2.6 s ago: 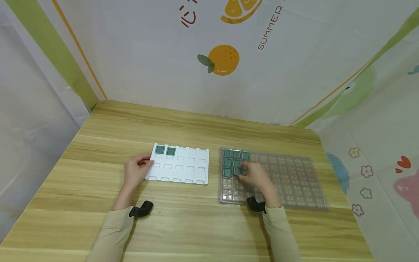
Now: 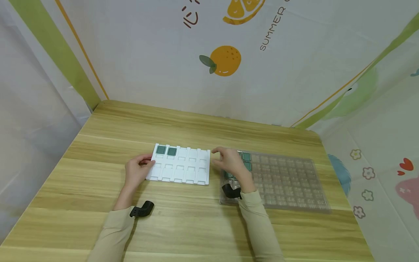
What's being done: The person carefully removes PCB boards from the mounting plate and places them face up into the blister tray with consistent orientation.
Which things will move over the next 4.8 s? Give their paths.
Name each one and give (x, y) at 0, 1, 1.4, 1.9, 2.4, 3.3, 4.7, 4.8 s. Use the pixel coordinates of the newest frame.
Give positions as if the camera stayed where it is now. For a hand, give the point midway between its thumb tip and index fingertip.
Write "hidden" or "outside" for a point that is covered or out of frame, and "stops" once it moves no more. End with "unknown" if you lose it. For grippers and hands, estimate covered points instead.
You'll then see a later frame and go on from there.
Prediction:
small green square PCB: (172, 151) (172, 151) (172, 151) (172, 151) (172, 151) (175, 152) (196, 155) (198, 156)
right hand: (209, 157) (181, 152) (174, 151) (170, 151) (169, 152) (173, 153) (194, 157) (196, 157)

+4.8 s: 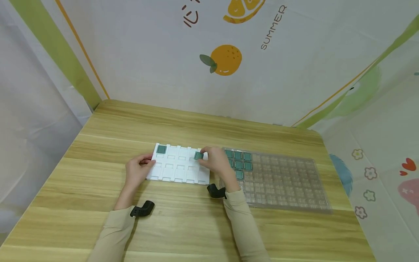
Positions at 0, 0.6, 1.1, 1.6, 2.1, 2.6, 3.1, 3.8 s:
small green square PCB: (198, 156) (216, 160) (227, 162) (247, 166) (250, 173) stops
right hand: (197, 157) (212, 161) (225, 163) (244, 167) (248, 175) (247, 175) (242, 170) (226, 163)

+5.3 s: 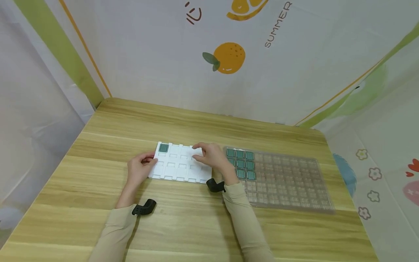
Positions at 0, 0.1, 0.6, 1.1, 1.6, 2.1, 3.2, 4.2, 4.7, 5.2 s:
small green square PCB: (164, 148) (164, 148) (164, 148) (164, 148) (164, 148) (163, 148) (173, 148) (207, 151) (226, 155) (237, 168)
right hand: (189, 153) (187, 152) (176, 149) (168, 147) (162, 148) (161, 150) (172, 149) (204, 153) (223, 158) (235, 170)

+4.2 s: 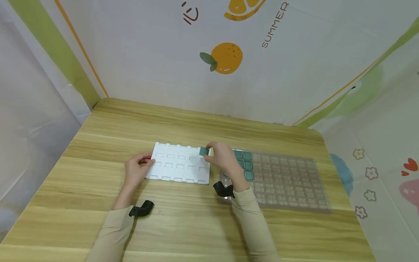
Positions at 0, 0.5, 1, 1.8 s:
small green square PCB: (204, 151) (224, 155) (235, 168) hidden
right hand: (202, 153) (221, 158) (233, 170) unknown

